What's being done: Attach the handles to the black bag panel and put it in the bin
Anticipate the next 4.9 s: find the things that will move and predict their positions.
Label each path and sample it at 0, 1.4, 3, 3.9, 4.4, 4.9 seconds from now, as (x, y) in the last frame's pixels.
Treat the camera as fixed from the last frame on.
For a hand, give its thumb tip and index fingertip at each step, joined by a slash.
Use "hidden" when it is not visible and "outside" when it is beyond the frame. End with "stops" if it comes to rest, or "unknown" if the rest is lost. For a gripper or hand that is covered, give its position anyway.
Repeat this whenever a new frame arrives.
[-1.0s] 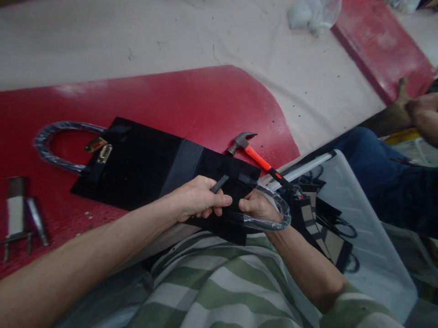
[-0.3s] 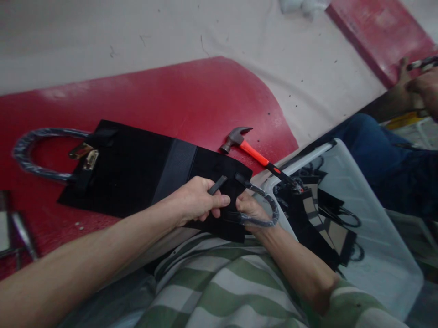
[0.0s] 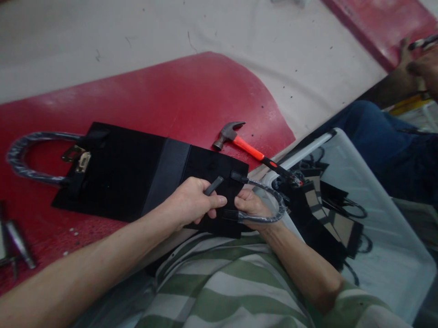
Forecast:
black bag panel with handles: (166, 175) (171, 168) (170, 171) (172, 174) stops

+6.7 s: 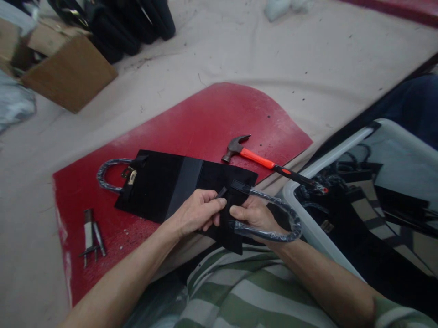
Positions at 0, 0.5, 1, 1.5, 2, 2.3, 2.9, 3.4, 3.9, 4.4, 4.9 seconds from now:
right hand: (230, 211)/(223, 217) (234, 205)/(225, 191) (237, 204)/(222, 200) (233, 200)/(219, 200) (232, 200)/(224, 209) (234, 200)/(220, 206) (241, 210)/(227, 205) (238, 210)/(225, 206) (237, 207)/(222, 201) (235, 208)/(220, 200) (240, 209)/(225, 204)

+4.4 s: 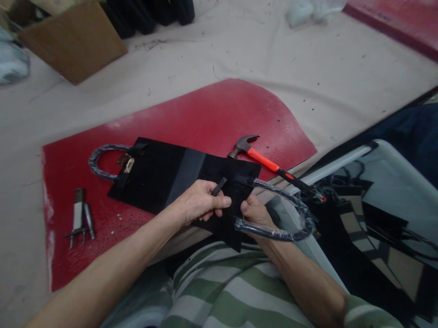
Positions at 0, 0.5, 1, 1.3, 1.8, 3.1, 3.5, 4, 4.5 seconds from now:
black bag panel with handles: (184, 179) (185, 180) (184, 180) (184, 181) (185, 184) (188, 183) (185, 185) (181, 189) (182, 188)
flat metal pronged punch: (218, 188) (219, 188) (220, 190) (219, 190) (221, 190) (214, 199) (207, 200) (213, 192) (217, 191)
left hand: (231, 201)/(222, 203) (231, 198)/(223, 205) (230, 199)/(226, 203) (230, 199)/(226, 203) (230, 199)/(227, 203) (225, 199)/(221, 194) (221, 200)/(214, 192) (229, 202)/(221, 198) (228, 201)/(224, 198)
right hand: (239, 205)/(223, 196) (244, 207)/(227, 200) (245, 207)/(230, 205) (243, 208)/(230, 205) (241, 208)/(234, 206) (243, 209)/(237, 206) (237, 211)/(234, 212) (234, 217)/(228, 215) (232, 216)/(226, 213)

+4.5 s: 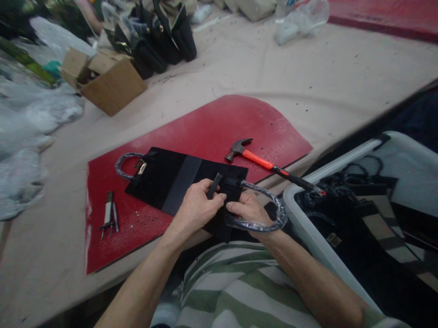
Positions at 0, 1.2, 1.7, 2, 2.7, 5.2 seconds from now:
flat metal pronged punch: (214, 187) (212, 190) (212, 190) (210, 190) (209, 191) (204, 189)
left hand: (224, 195)/(221, 193) (223, 200)/(219, 195) (224, 204)/(220, 195) (221, 206)/(216, 197) (220, 208)/(212, 200) (210, 203)/(207, 200)

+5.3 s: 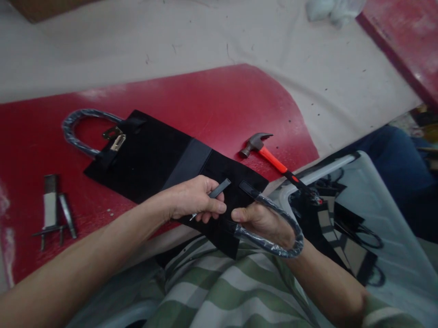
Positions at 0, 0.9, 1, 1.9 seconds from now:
right hand: (225, 211)/(216, 203) (227, 219)/(217, 204) (226, 218)/(217, 204) (226, 215)/(222, 215)

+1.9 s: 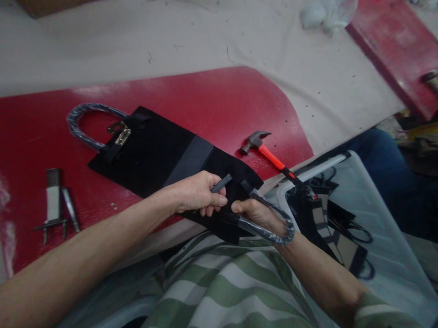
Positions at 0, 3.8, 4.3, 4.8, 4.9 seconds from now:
left hand: (226, 202)/(223, 199) (234, 197)/(226, 201) (236, 202)/(227, 198) (231, 201)/(225, 197) (233, 200)/(226, 198)

